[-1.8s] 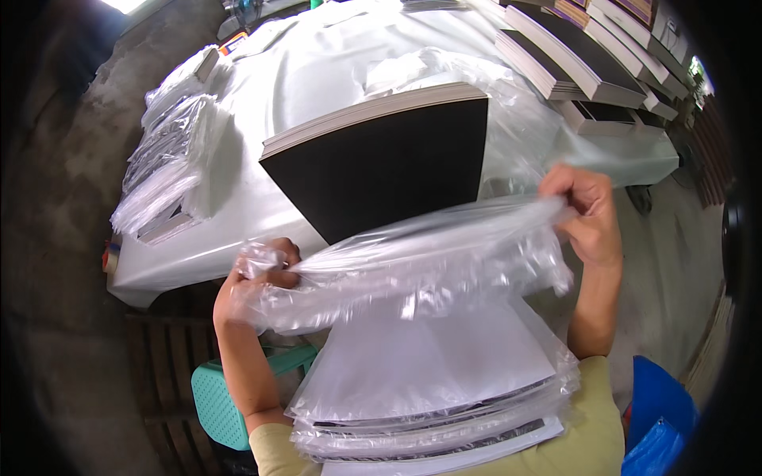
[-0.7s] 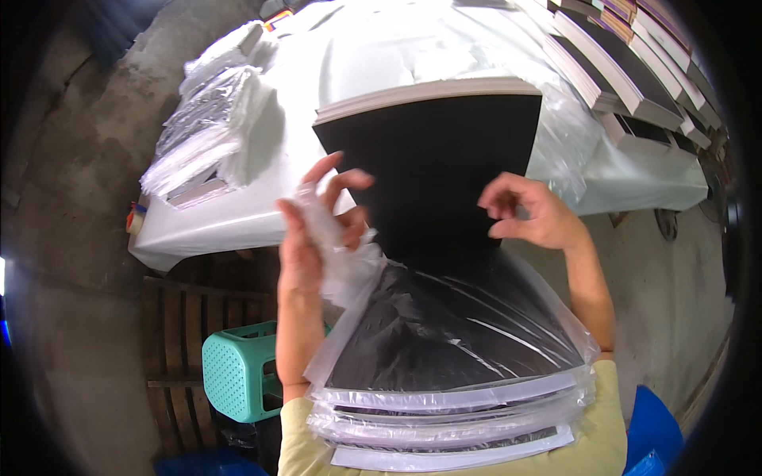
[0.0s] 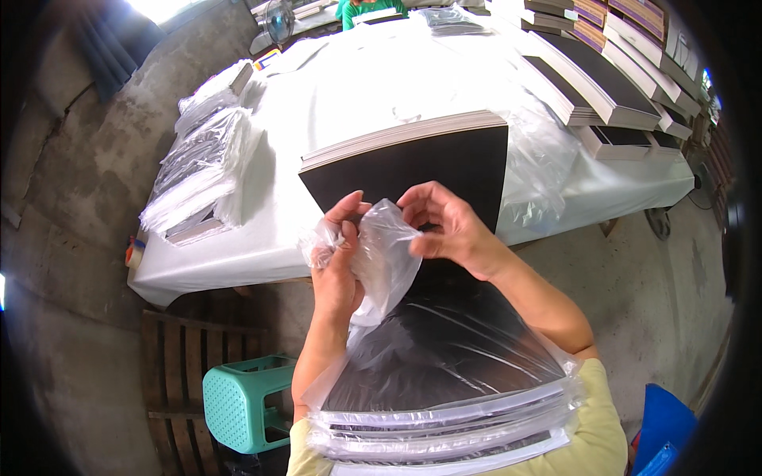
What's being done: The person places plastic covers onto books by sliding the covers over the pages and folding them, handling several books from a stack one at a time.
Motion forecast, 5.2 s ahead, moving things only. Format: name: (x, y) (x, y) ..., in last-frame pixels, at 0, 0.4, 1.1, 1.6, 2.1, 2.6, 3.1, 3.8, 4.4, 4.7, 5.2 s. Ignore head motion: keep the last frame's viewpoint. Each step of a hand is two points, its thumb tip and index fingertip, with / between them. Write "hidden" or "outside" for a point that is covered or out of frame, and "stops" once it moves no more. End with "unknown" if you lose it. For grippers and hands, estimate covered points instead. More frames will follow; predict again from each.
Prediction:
thick book with black and white pages: (435, 264) (435, 264) (435, 264) (435, 264) (435, 264) (435, 264) (435, 264) (430, 238) (417, 216) (426, 235) (432, 253)
bunch of clear plastic sleeves: (371, 256) (365, 255) (363, 283) (348, 264) (358, 296) (326, 258) (337, 291) (311, 263) (277, 284) (350, 292) (326, 292)
clear plastic sleeve: hidden (406, 218) (419, 242) (430, 252) (466, 251) (481, 245) (523, 248) (434, 177) (418, 290) (447, 334) (445, 351)
left hand: (351, 223)/(357, 199) (406, 262)/(369, 215) (374, 269)/(367, 241) (417, 235)/(408, 222) (364, 357)/(387, 324) (246, 264)/(285, 233) (279, 295)/(291, 253) (300, 207)/(295, 170) (300, 300)/(309, 281) (374, 298)/(374, 289) (337, 286)/(338, 284)
right hand: (410, 234)/(409, 204) (434, 204)/(443, 178) (445, 197)/(445, 160) (440, 209)/(442, 234) (512, 157)/(509, 177) (520, 325)/(453, 314) (557, 194)/(499, 186) (506, 156)/(504, 116) (553, 284)/(551, 247) (507, 276)/(499, 263) (508, 270)/(509, 266)

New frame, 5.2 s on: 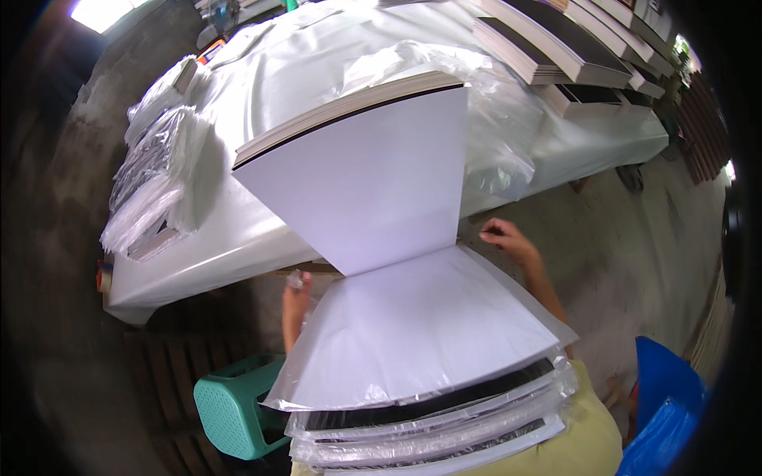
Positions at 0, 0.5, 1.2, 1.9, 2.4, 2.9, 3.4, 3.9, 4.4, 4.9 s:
bunch of clear plastic sleeves: (295, 281) (311, 239) (340, 230) (345, 238) (338, 229) (260, 267) (330, 208) (347, 216) (210, 292) (275, 276)
clear plastic sleeve: hidden hidden (367, 196) (375, 198) (374, 205) (372, 226) (402, 237) (401, 241) (354, 271) (416, 244)
left hand: (305, 274)/(306, 271) (352, 247)/(300, 165) (349, 223)/(344, 209) (357, 217)/(351, 204) (328, 205)/(340, 202) (260, 234)/(226, 220) (361, 192)/(367, 199) (380, 211)/(376, 203) (322, 326)/(318, 279) (338, 288)/(336, 236)
right hand: (481, 239)/(482, 235) (342, 227)/(342, 199) (383, 183)/(379, 177) (392, 190)/(410, 112) (405, 178)/(412, 124) (429, 182)/(425, 167) (418, 203)/(426, 220) (410, 196)/(412, 218) (481, 172)/(446, 206) (515, 211)/(468, 184)

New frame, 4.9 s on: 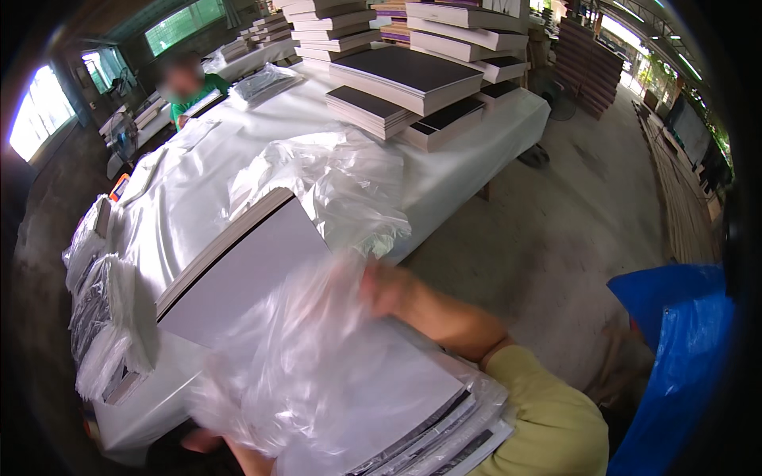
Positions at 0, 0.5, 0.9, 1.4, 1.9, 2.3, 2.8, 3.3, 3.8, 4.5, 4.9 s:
thick book with black and white pages: (244, 274) (244, 274) (244, 274) (231, 309) (292, 317) (297, 316) (299, 316) (249, 307) stops
bunch of clear plastic sleeves: (214, 405) (198, 427) (199, 382) (181, 424) (266, 394) (277, 388) (276, 379) (220, 387) (248, 372) (248, 361) (256, 395)
clear plastic sleeve: (292, 351) (257, 386) (245, 334) (264, 345) (379, 398) (377, 396) (373, 396) (353, 433) stops
clear plastic sleeve: hidden hidden hidden hidden hidden hidden hidden hidden (259, 335) (281, 342) (306, 340)
left hand: (265, 398)/(247, 359) (219, 445)/(198, 400) (177, 351)/(152, 335) (191, 421)/(186, 404) (278, 385)/(280, 382) (293, 390)/(290, 389) (286, 374)/(290, 370) (160, 387)/(167, 320) (223, 348)/(235, 335) (269, 326)/(261, 315) (282, 430)/(281, 353)
right hand: (357, 292)/(311, 288) (336, 343)/(318, 338) (326, 276)/(337, 259) (357, 249)/(337, 234) (376, 303)/(372, 298) (382, 298)/(381, 294) (377, 307)/(376, 300) (271, 410)/(226, 361) (248, 297)/(243, 283) (262, 295)/(285, 313) (306, 221)/(316, 247)

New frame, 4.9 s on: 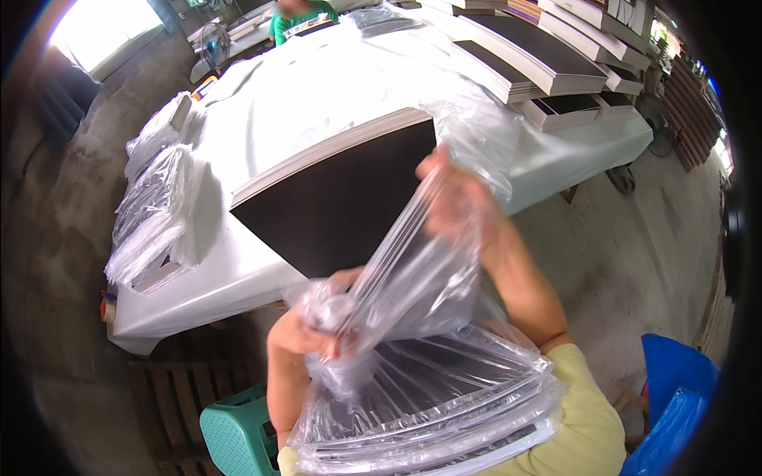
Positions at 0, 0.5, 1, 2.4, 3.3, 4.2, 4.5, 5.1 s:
thick book with black and white pages: (345, 220) (345, 220) (345, 220) (349, 245) (373, 227) (349, 198) stops
bunch of clear plastic sleeves: (324, 312) (318, 321) (267, 326) (264, 332) (306, 305) (277, 290) (302, 276) (323, 275)
clear plastic sleeve: (405, 268) (427, 268) (415, 259) (392, 314) (401, 277) (416, 359) stops
left hand: (340, 357)/(365, 275) (299, 339)/(307, 305) (282, 328)/(292, 296) (291, 332)/(287, 300) (320, 295)/(323, 287) (224, 305)/(273, 202) (331, 255)/(326, 226) (340, 256)/(343, 246)
right hand: (442, 149)/(446, 177) (472, 304)/(421, 278) (499, 241)/(428, 216) (504, 266)/(501, 233) (479, 257)/(473, 248) (345, 310)/(331, 275) (347, 256)/(355, 247) (356, 229)/(361, 221)

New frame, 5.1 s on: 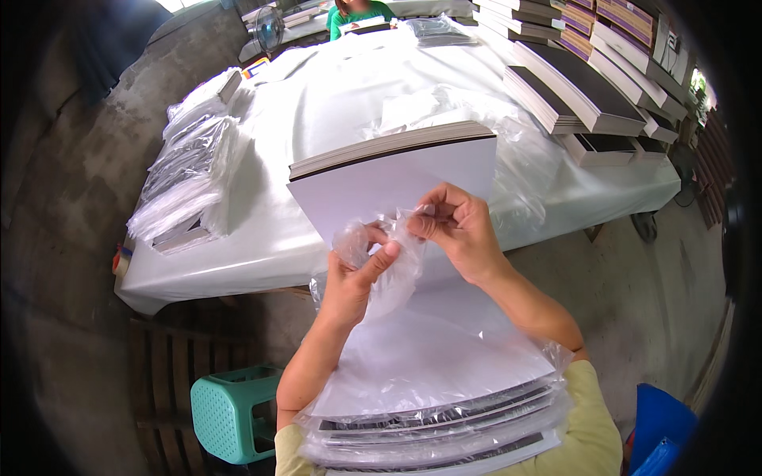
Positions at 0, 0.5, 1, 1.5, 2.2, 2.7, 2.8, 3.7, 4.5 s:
thick book with black and white pages: (399, 190) (399, 190) (399, 190) (399, 190) (399, 190) (399, 190) (399, 190) (382, 225) (392, 202)
bunch of clear plastic sleeves: (369, 262) (254, 290) (359, 261) (341, 315) (263, 305) (283, 303) (296, 281) (279, 271) (313, 306)
clear plastic sleeve: (399, 238) (397, 247) (430, 255) (458, 259) (417, 311) (393, 270) (408, 264) (412, 289) (430, 347)
left hand: (391, 247)/(393, 238) (181, 254)/(178, 243) (413, 231)/(413, 227) (344, 385)/(384, 340) (343, 334)/(358, 306) (312, 309)/(316, 272) (324, 302)/(327, 269) (305, 288)/(318, 284) (265, 269)/(307, 247)
right hand: (412, 223)/(416, 217) (486, 193)/(480, 172) (445, 227)/(448, 248) (548, 158)/(543, 184) (585, 244)/(517, 225) (495, 274)/(473, 223) (507, 236)/(499, 189) (546, 267)/(538, 229) (504, 267)/(506, 262)

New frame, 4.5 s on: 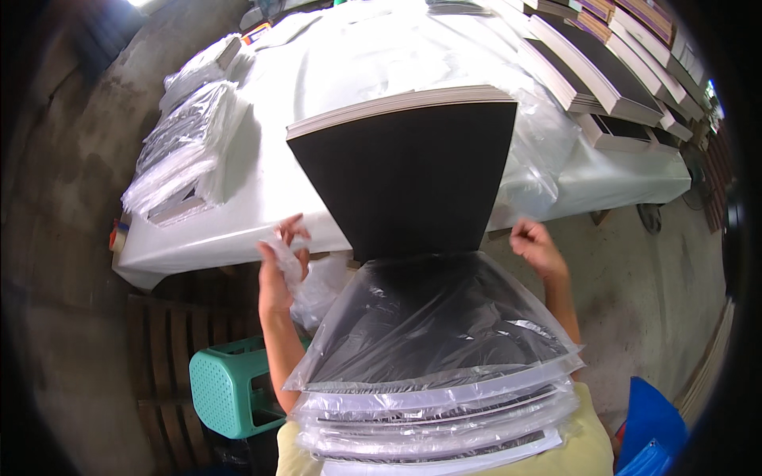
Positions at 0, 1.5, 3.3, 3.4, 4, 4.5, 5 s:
thick book with black and white pages: (411, 208) (411, 208) (411, 208) (411, 208) (411, 209) (400, 186) (410, 215)
bunch of clear plastic sleeves: (307, 280) (344, 242) (323, 285) (278, 276) (308, 255) (253, 253) (295, 279)
clear plastic sleeve: hidden (411, 221) (461, 250) (435, 254) (406, 154) (423, 254) (432, 300)
left hand: (253, 241)/(300, 216) (411, 212)/(403, 207) (321, 285)/(324, 266) (309, 277)/(312, 258) (287, 178)/(275, 145) (299, 261)/(292, 267) (352, 267)/(356, 262)
right hand: (511, 242)/(513, 237) (432, 200)/(434, 157) (512, 318)/(472, 283) (501, 321)/(460, 283) (519, 146)/(511, 101) (556, 218)/(560, 182) (488, 250)/(483, 243)

